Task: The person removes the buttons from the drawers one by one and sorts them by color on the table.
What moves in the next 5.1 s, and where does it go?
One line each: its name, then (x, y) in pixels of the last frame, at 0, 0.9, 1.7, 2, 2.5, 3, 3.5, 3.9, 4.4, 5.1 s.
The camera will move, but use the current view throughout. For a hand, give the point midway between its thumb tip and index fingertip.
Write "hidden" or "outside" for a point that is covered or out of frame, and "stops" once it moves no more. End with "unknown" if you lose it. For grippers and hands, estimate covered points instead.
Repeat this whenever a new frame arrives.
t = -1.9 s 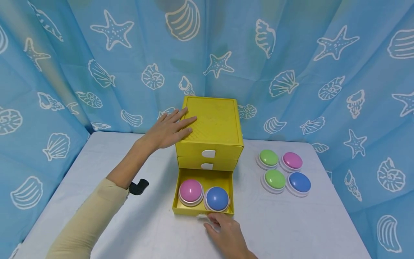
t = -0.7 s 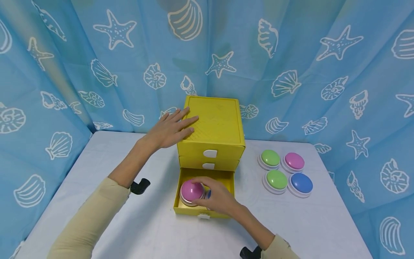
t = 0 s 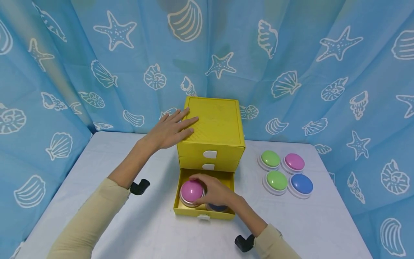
pink round button: (192, 193) (192, 193) (203, 192) (215, 190) (254, 192) (280, 204) (282, 207) stops
right hand: (194, 188) (196, 189) (206, 188) (218, 186) (255, 189) (279, 199) (282, 201) (282, 201) (282, 200) (264, 188)

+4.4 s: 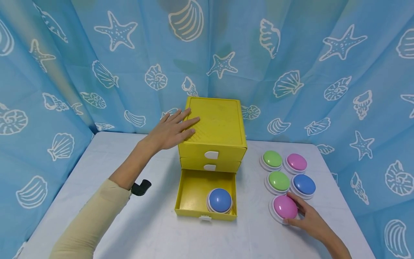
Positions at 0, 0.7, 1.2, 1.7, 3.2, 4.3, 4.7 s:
blue round button: (220, 201) (220, 201) (220, 201) (220, 201) (222, 191) (284, 191) (302, 196)
right hand: (284, 201) (266, 189) (234, 188) (222, 192) (226, 188) (285, 187) (302, 191)

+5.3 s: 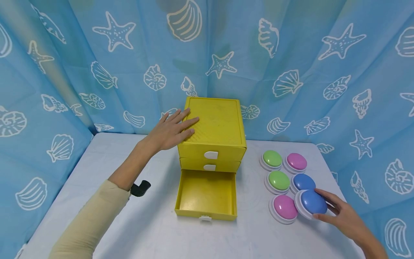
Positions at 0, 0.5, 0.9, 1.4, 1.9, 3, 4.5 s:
blue round button: (311, 204) (314, 209) (314, 212) stops
right hand: (312, 197) (314, 203) (313, 206) (311, 206) (309, 201) (240, 212) (213, 216)

